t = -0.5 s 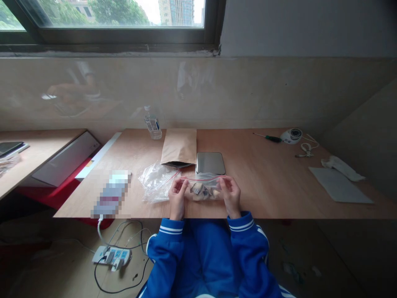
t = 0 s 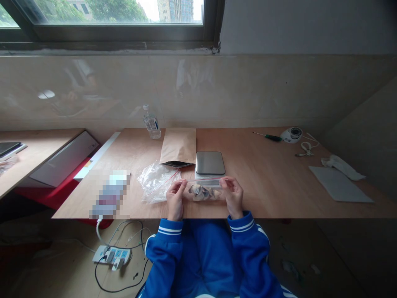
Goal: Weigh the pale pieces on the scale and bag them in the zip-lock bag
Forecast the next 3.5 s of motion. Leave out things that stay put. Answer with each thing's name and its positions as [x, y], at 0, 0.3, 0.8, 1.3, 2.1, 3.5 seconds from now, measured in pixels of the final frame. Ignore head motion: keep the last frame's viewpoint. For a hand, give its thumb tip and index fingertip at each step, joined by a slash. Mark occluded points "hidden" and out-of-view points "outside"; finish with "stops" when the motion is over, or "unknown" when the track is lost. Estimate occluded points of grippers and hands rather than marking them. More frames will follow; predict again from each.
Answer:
clear zip-lock bag of pale pieces: [203, 191] [202, 193] [202, 196] [202, 198] [204, 199] [213, 194]
left hand: [186, 183]/[185, 181] [193, 187]/[192, 186] [195, 192]/[197, 188] [193, 192]/[195, 191] [193, 194]/[194, 192] [189, 180]/[195, 183]
right hand: [222, 180]/[222, 180] [207, 185]/[205, 178] [203, 185]/[204, 191] [203, 188]/[205, 191] [210, 190]/[210, 196] [232, 178]/[228, 181]

